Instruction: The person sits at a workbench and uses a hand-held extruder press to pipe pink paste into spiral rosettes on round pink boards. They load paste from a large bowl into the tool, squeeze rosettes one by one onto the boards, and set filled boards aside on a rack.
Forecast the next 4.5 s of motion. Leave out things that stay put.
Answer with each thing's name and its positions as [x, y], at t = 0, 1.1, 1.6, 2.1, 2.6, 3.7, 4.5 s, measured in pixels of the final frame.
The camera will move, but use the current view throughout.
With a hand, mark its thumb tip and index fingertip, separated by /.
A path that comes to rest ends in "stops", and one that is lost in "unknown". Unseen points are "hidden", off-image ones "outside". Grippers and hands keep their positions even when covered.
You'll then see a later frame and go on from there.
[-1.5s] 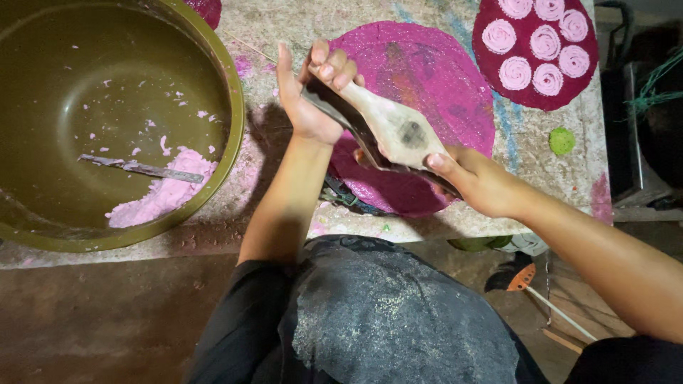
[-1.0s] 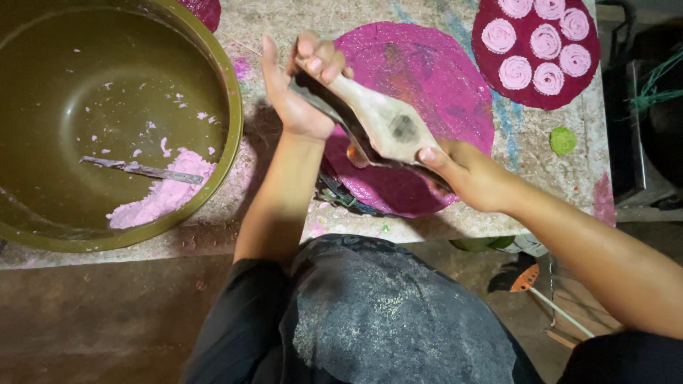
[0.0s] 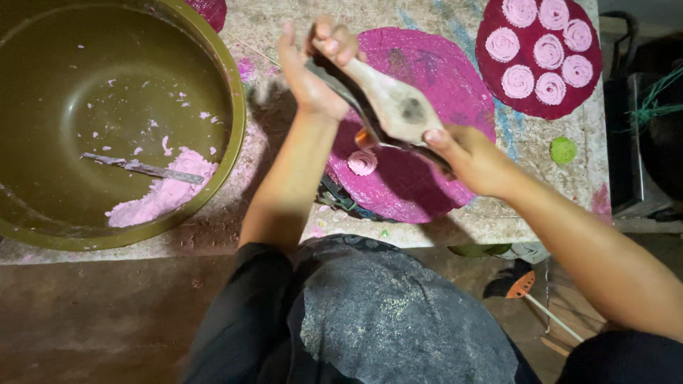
wooden extruder press with orange nozzle: [399, 113] [393, 144] [438, 114] [428, 102] [402, 96] [435, 109] [478, 126]
left hand: [287, 22]/[319, 41] [289, 62]/[316, 78] [351, 9]/[395, 19] [389, 116]/[404, 79] outside/[358, 18] [336, 171]/[331, 165] [333, 177]/[329, 153]
right hand: [431, 134]/[436, 162] [430, 157]/[440, 196] [472, 137]/[461, 157] [461, 128]/[447, 132] [432, 118]/[420, 133] [470, 140]/[434, 152] [505, 163]/[461, 160]

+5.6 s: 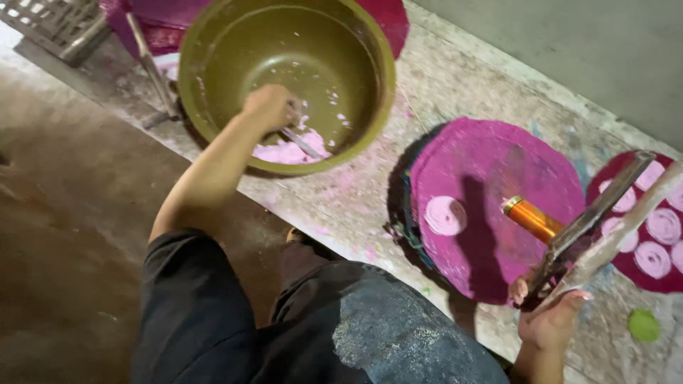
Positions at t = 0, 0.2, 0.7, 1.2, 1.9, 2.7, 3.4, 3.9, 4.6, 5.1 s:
wooden extruder press with orange nozzle: [576, 245] [537, 211] [368, 136] [350, 123] [354, 123] [402, 101] [227, 166] [272, 129] [231, 83] [206, 115]
left hand: [298, 115]/[308, 112] [309, 131]/[310, 130] [291, 150]/[317, 93] [245, 130]/[237, 103] [252, 123]/[240, 99] [268, 139]/[274, 128] [221, 155]/[245, 149] [253, 151]/[267, 157] [222, 109]/[240, 101] [232, 106]/[226, 83]
right hand: [590, 300]/[540, 271] [556, 263]/[521, 224] [377, 168]/[332, 192] [360, 159]/[310, 184] [371, 157]/[314, 178] [410, 142]/[355, 149] [253, 176]/[282, 179] [347, 97]/[334, 88] [333, 26]/[319, 26] [327, 141]/[333, 145]

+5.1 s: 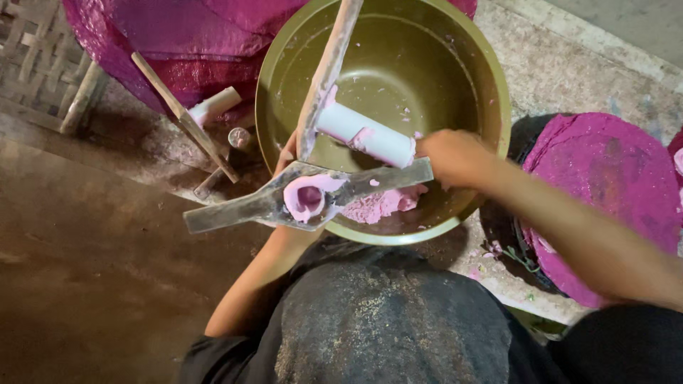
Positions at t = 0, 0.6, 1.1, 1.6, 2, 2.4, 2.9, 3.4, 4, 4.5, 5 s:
wooden extruder press with orange nozzle: [312, 192] [315, 191] [314, 174] [378, 148] [311, 111] [326, 88] [361, 134] [342, 134] [330, 110] [281, 74] [539, 250]
thin flat spatula: hidden hidden hidden [439, 160] [417, 139] [412, 143] [427, 147] [405, 149] [388, 113] [356, 183] [397, 134]
left hand: [340, 175]/[325, 148] [349, 174]/[310, 125] [347, 165]/[324, 139] [383, 168]/[382, 129] [339, 130]/[330, 100] [342, 105]/[315, 51] [359, 123]/[359, 85] [350, 146]/[353, 108] [342, 120]/[309, 50] [312, 105]/[312, 80] [510, 258]/[519, 229]
right hand: [418, 170]/[418, 169] [420, 211]/[410, 200] [427, 240]/[402, 224] [475, 171]/[466, 160] [488, 173]/[484, 140] [418, 174]/[413, 149] [448, 163]/[438, 160] [499, 189]/[482, 165] [428, 173]/[419, 132] [404, 196]/[396, 172] [669, 265]/outside

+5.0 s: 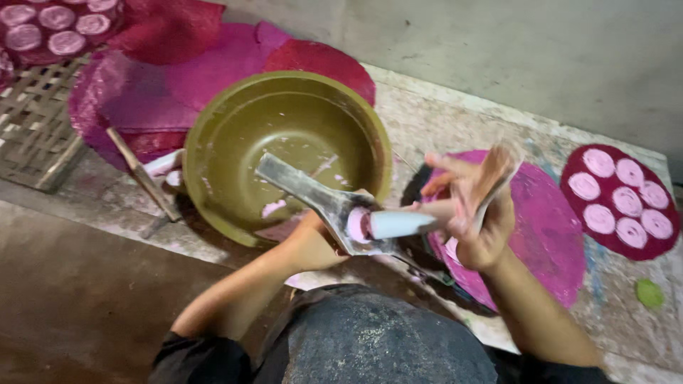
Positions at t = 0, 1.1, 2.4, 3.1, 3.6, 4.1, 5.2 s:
wooden extruder press with orange nozzle: [379, 224] [606, 252] [555, 229] [550, 248] [511, 227] [528, 223] [537, 224]
pink paste rosette: hidden [467, 249] [501, 266] stops
left hand: [371, 241]/[374, 217] [457, 190]/[437, 172] [329, 210]/[320, 204] [501, 190]/[535, 161] [447, 165]/[464, 162] [453, 152]/[473, 152] [467, 195]/[479, 217]
right hand: [450, 212]/[462, 167] [625, 341]/[574, 277] [577, 302]/[545, 250] [623, 274]/[551, 278] [561, 252]/[529, 266] [579, 248]/[545, 277] [605, 251]/[555, 267]

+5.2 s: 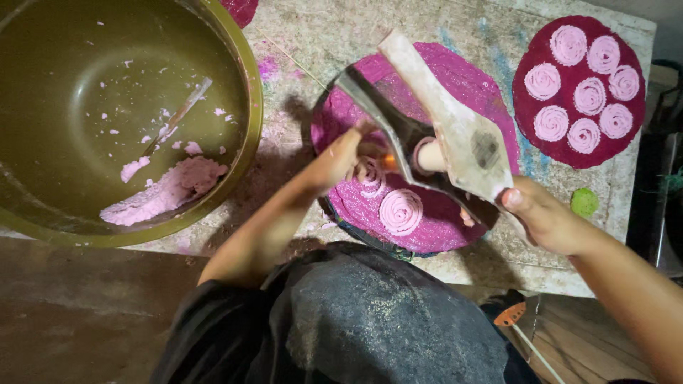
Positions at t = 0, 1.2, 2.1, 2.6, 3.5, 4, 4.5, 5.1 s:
wooden extruder press with orange nozzle: [448, 155] [419, 195] [416, 143] [418, 143] [434, 157] [431, 126] [417, 114] [396, 129]
left hand: [367, 119]/[392, 142] [309, 116]/[377, 74] [311, 63]/[336, 62] [312, 56]/[339, 54] [338, 73]/[365, 73] [331, 28]/[363, 31] [309, 0]/[341, 8] [239, 52]/[312, 10]
right hand: [514, 194]/[467, 204] [479, 205]/[435, 222] [462, 168]/[450, 198] [462, 170]/[454, 206] [479, 179]/[469, 217] [473, 154]/[477, 185] [462, 142]/[448, 170] [440, 154]/[427, 173]

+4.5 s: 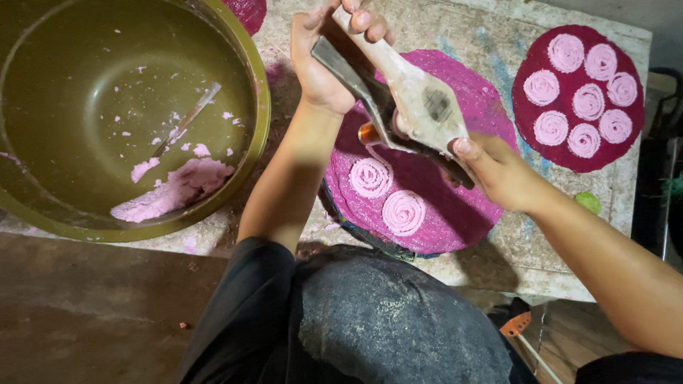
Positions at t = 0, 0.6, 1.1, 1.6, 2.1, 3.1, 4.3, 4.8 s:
wooden extruder press with orange nozzle: [418, 114] [398, 129] [395, 139] [493, 151] [542, 178] [540, 183] [513, 170] [436, 167]
left hand: [316, 7]/[346, 14] [250, 55]/[319, 16] [267, 51]/[329, 53] [344, 173]/[339, 163] [344, 171]/[340, 161] [196, 159]/[180, 155] [173, 176]/[173, 157] [319, 81]/[380, 73]
right hand: [462, 142]/[450, 170] [442, 154]/[429, 174] [444, 163]/[422, 182] [551, 204]/[466, 183] [591, 247]/[501, 218] [593, 254]/[498, 216] [573, 230]/[482, 202] [482, 180]/[456, 213]

